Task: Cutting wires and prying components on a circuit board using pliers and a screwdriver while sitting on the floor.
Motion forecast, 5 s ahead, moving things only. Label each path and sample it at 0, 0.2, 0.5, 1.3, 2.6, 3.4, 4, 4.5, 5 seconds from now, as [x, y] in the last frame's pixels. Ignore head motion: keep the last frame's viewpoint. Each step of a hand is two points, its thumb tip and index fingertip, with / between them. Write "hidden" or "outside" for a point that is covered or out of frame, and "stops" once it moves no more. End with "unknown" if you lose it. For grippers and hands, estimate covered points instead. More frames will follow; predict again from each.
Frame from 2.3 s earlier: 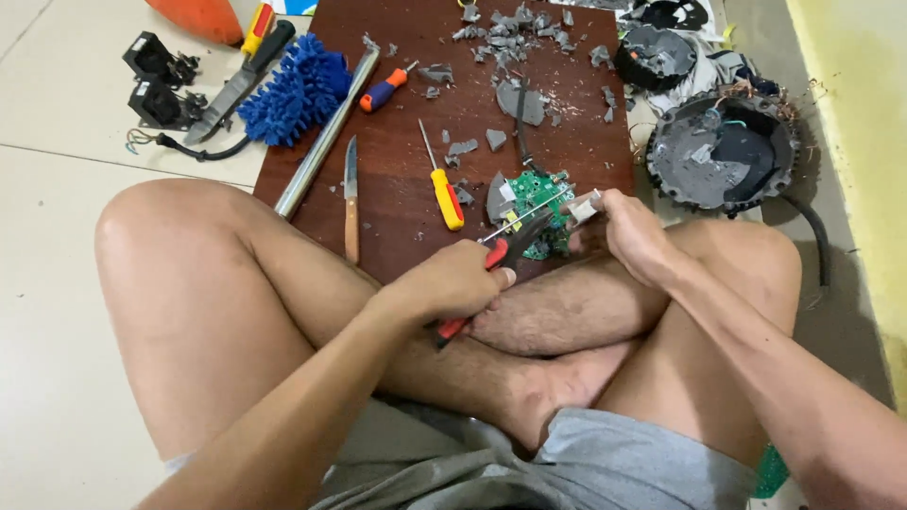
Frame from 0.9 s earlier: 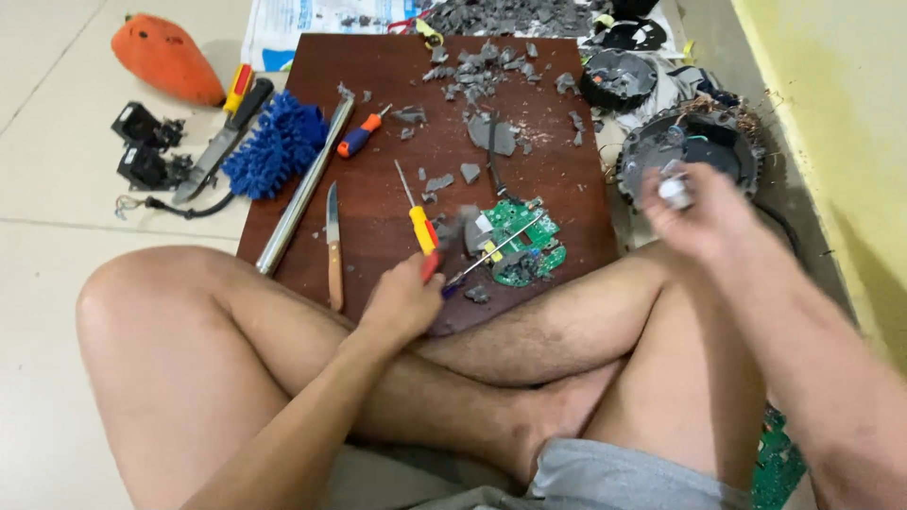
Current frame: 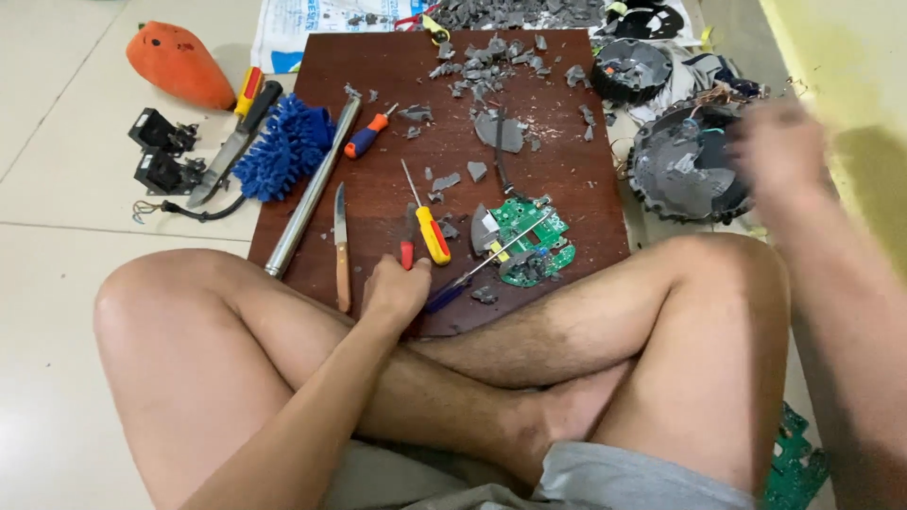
red and black pliers: [408, 248] [379, 240] [350, 261] stops
blue-handled long screwdriver: [479, 266] [479, 266] [451, 278] [373, 287] [377, 310] [412, 311] [441, 292] [458, 310] [437, 304]
green circuit board: [524, 241] [524, 241] [505, 238] [519, 236] [505, 235] [508, 223] [521, 216] [526, 215] [532, 216]
left hand: [421, 263]/[403, 273] [392, 257]/[367, 255] [454, 303]/[442, 283] [424, 281]/[429, 274] [411, 304]/[434, 293] [439, 317]/[462, 300] [474, 306]/[480, 301] [487, 328]/[496, 303] [463, 312]/[478, 294]
right hand: [756, 115]/[752, 114] [530, 235]/[535, 230] [517, 270]/[517, 254] [551, 250]/[554, 226] [523, 242]/[538, 227] [533, 217]/[540, 194] [544, 211]/[550, 204] [546, 212]/[557, 209] [545, 213]/[559, 210]

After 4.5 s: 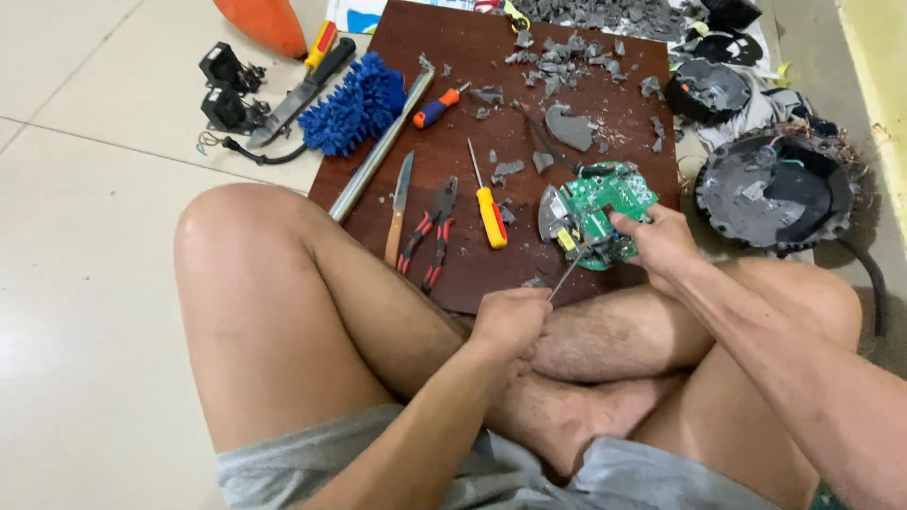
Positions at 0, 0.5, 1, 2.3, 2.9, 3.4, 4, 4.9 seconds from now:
blue-handled long screwdriver: [554, 290] [547, 279] [546, 272] [540, 280] [538, 274] [544, 289] [556, 275] [539, 272]
green circuit board: [595, 214] [600, 215] [579, 232] [577, 235] [577, 233] [578, 235] [568, 237] [566, 233]
left hand: [542, 318]/[552, 295] [526, 298]/[539, 283] [536, 292]/[542, 277] [527, 300]/[539, 286] [516, 291]/[527, 289] [530, 303]/[535, 305] [555, 292]/[557, 279] [524, 290]/[536, 280]
right hand: [611, 214]/[620, 213] [609, 216]/[620, 215] [588, 231]/[603, 233] [566, 245]/[620, 209] [568, 241]/[625, 219] [570, 243]/[630, 225] [576, 227]/[623, 236] [582, 248]/[586, 245]

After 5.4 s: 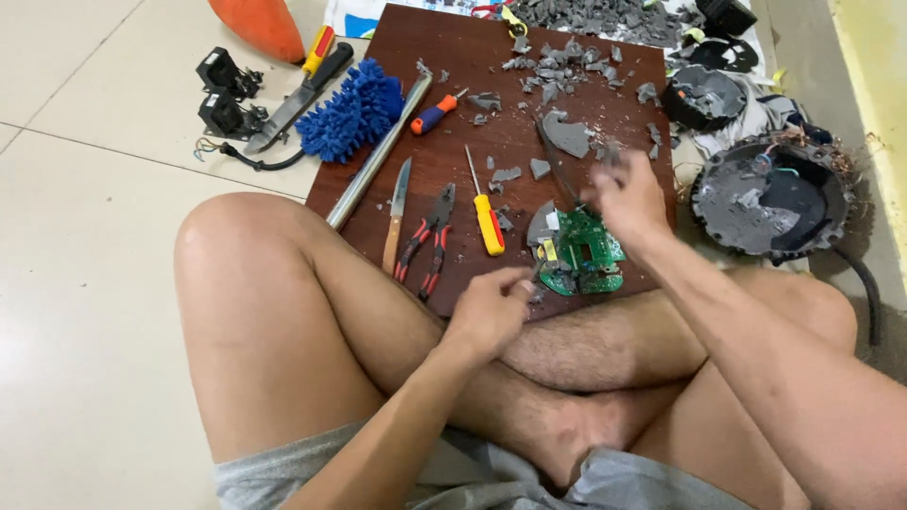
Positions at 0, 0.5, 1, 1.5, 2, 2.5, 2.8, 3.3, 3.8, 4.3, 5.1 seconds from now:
blue-handled long screwdriver: [534, 276] [455, 185] [442, 135] [442, 183] [422, 185] [423, 181] [434, 179] [434, 200] [416, 183] [417, 171] [411, 167]
green circuit board: [575, 248] [580, 251] [626, 222] [626, 222] [626, 222] [626, 222] [626, 222] [626, 222] [626, 222] [626, 222] [601, 199]
yellow-handled screwdriver: [485, 213] [485, 213] [452, 157] [411, 180] [395, 180] [393, 181] [403, 183] [406, 197] [387, 203] [386, 196] [386, 195]
wooden-handled knife: [397, 217] [397, 217] [413, 195] [424, 180] [408, 178] [409, 183] [418, 184] [421, 198] [402, 197] stops
blue microfiber duster: [350, 112] [350, 112] [350, 112] [366, 90] [477, 26] [554, 252] [507, 184] [517, 60] [502, 110] [469, 163] [574, 108]
left hand: [525, 287]/[529, 277] [478, 211]/[445, 216] [457, 181]/[430, 168] [410, 208]/[406, 213] [396, 215]/[385, 217] [403, 233]/[381, 218] [404, 215]/[390, 218] [405, 235]/[388, 232] [389, 229]/[372, 229] [391, 229]/[369, 227] [396, 238]/[363, 225]
right hand: [591, 178]/[608, 161] [545, 261]/[544, 217] [568, 211]/[572, 193] [411, 95]/[417, 91] [555, 8]/[549, 21] [544, 323]/[517, 267] [528, 240]/[489, 194] [536, 84]/[533, 69] [513, 147]/[484, 144] [484, 221]/[461, 200] [575, 147]/[572, 130]

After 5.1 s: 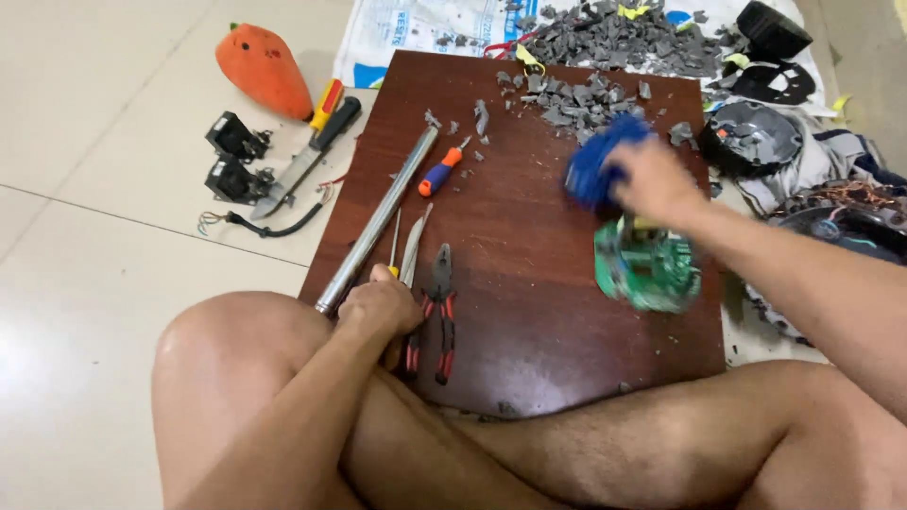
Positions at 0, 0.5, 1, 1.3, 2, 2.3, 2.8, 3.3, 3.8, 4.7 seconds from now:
blue-handled long screwdriver: [422, 227] [418, 219] [424, 222] [423, 222] [423, 222] [418, 212] [434, 269] [407, 251] [525, 373] [533, 376]
green circuit board: [646, 264] [593, 273] [641, 347] [641, 347] [641, 347] [641, 347] [641, 347] [619, 326] [614, 335] [601, 337]
yellow-handled screwdriver: [393, 268] [391, 266] [395, 267] [396, 268] [395, 269] [391, 263] [411, 289] [405, 298] [399, 310] [399, 310]
wooden-handled knife: [408, 262] [406, 261] [410, 263] [411, 262] [409, 263] [404, 259] [416, 276] [386, 328] stops
blue microfiber duster: [607, 163] [640, 236] [699, 243] [640, 111] [621, 93] [606, 201] [533, 247] [334, 273] stops
left hand: [409, 307]/[373, 293] [403, 304]/[368, 290] [409, 300]/[373, 292] [417, 306]/[381, 292] [425, 309]/[374, 296] [421, 303]/[370, 290] [415, 316]/[396, 303] [396, 291]/[379, 286] [503, 410]/[515, 383] [502, 411]/[520, 397]
right hand: [612, 190]/[608, 170] [632, 294]/[608, 265] [667, 240]/[697, 217] [652, 118]/[662, 97] [612, 96]/[634, 99] [623, 219]/[641, 197] [544, 175]/[580, 161] [640, 319]/[673, 277] [643, 337]/[665, 285] [602, 368]/[637, 278]

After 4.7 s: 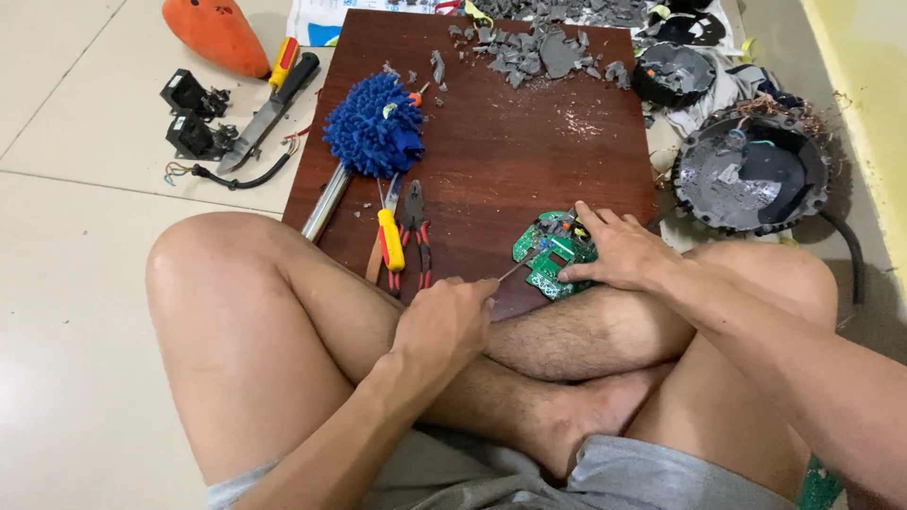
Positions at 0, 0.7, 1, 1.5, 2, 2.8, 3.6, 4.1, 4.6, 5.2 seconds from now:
blue-handled long screwdriver: [505, 275] [517, 271] [511, 260] [525, 256] [520, 262] [511, 271] [513, 275] [520, 269] [514, 282] [498, 280]
green circuit board: [557, 252] [564, 244] [561, 239] [567, 236] [568, 236] [557, 248] [555, 251] stops
left hand: [482, 303]/[496, 296] [507, 290]/[516, 275] [502, 275]/[507, 265] [534, 282]/[534, 269] [526, 265]/[535, 266] [506, 294]/[512, 281] [492, 312]/[503, 283] [521, 295]/[523, 279] [507, 311]/[508, 291] [472, 307]/[488, 290]
right hand: [560, 278]/[583, 207] [591, 267]/[595, 198] [587, 263]/[596, 194] [589, 260]/[601, 191] [592, 259]/[600, 191] [585, 272]/[581, 198] [585, 276]/[578, 201] [584, 277]/[578, 204] [583, 275]/[583, 203] [577, 275]/[586, 208]

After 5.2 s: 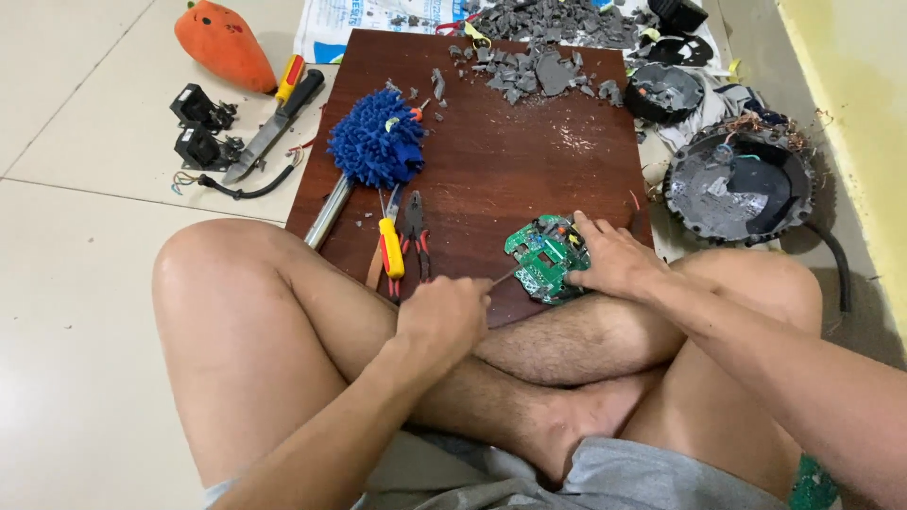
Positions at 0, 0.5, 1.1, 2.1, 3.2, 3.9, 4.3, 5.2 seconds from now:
red and black pliers: [412, 241] [412, 241] [412, 241] [493, 249] [543, 237] [553, 263] [544, 261] [554, 221]
green circuit board: [548, 258] [550, 261] [551, 259] [560, 258] [569, 240] [564, 234] [551, 234] [567, 213]
left hand: [471, 310]/[487, 294] [462, 267]/[456, 260] [393, 216]/[381, 211] [467, 255]/[460, 254] [524, 243]/[502, 243] [558, 250]/[558, 260] [544, 239]/[554, 246] [524, 261]/[505, 244]
right hand: [574, 280]/[582, 215] [561, 259]/[555, 228] [560, 261]/[566, 236] [585, 246]/[600, 232] [589, 239]/[609, 219] [585, 235]/[604, 220] [568, 235]/[592, 220] [593, 175]/[611, 186]

